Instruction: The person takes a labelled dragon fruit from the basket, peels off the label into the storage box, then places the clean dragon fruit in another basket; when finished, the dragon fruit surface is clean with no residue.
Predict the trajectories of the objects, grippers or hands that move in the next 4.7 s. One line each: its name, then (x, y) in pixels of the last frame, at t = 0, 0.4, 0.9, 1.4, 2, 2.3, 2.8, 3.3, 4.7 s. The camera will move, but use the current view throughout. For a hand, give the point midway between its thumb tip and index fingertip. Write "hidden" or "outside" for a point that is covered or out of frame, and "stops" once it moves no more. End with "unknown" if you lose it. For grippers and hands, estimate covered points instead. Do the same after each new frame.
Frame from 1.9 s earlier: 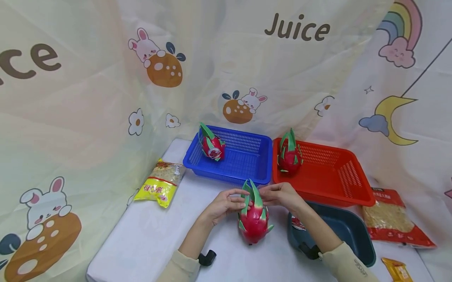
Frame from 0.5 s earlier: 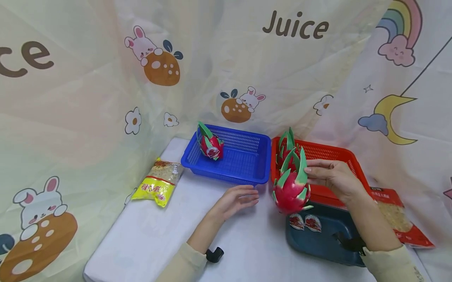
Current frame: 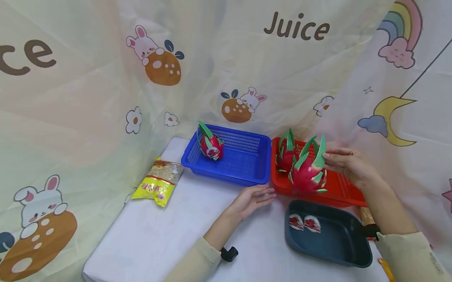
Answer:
red dragon fruit: (308, 173) (318, 165) (319, 162) (314, 163) (313, 162) stops
left hand: (269, 187) (270, 185) (272, 185) (271, 184) (268, 185) (255, 187) (233, 184) (222, 181) (216, 178)
right hand: (328, 152) (335, 145) (332, 146) (328, 147) (318, 140) (295, 134) (251, 133) (225, 129) (205, 136)

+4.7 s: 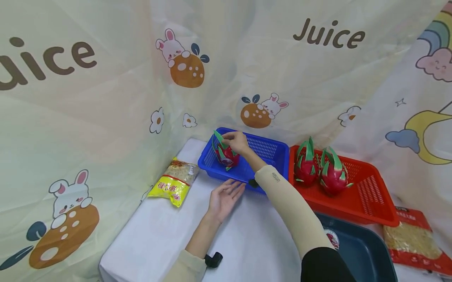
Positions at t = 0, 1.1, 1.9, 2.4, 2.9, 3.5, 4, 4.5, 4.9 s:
red dragon fruit: (227, 154) (252, 157) (262, 193) (258, 211) (257, 221) (262, 224) stops
red and white sticker label: (226, 162) (248, 166) (257, 202) (253, 220) (253, 229) (268, 232) (267, 232) stops
left hand: (232, 182) (232, 182) (232, 183) (232, 183) (238, 186) (252, 197) (254, 199) (255, 200) (256, 202)
right hand: (223, 139) (267, 133) (281, 170) (274, 187) (270, 198) (276, 200) (275, 216) (275, 223) (275, 229)

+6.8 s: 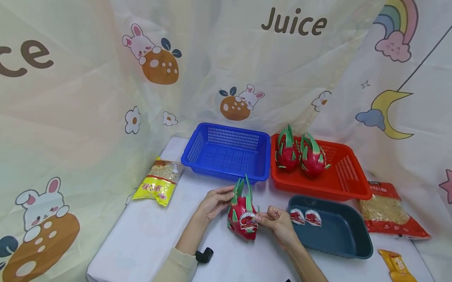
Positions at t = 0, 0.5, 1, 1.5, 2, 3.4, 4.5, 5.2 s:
red dragon fruit: (243, 215) (243, 215) (243, 216) (242, 217) (237, 224) (243, 220) stops
red and white sticker label: (249, 222) (248, 222) (247, 222) (246, 224) (252, 219) (313, 226) (310, 238) (308, 239)
right hand: (268, 220) (258, 215) (255, 216) (254, 219) (258, 213) (323, 222) (318, 236) (298, 208)

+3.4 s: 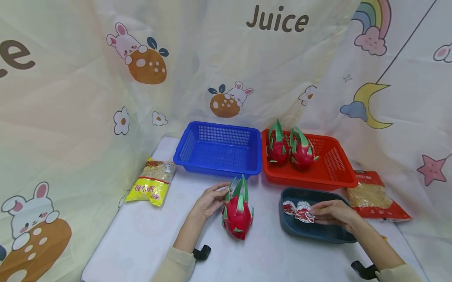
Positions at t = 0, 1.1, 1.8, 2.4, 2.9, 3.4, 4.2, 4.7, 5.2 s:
red dragon fruit: (237, 215) (238, 215) (238, 215) (238, 215) (239, 216) (249, 210) (292, 167) (311, 161) (327, 157)
red and white sticker label: (304, 215) (302, 227) stops
left hand: (231, 188) (231, 187) (231, 188) (231, 188) (231, 189) (233, 187) (255, 184) (267, 177) (267, 172)
right hand: (314, 211) (310, 225) (289, 199) (254, 188) (248, 192) (257, 182) (313, 142) unknown

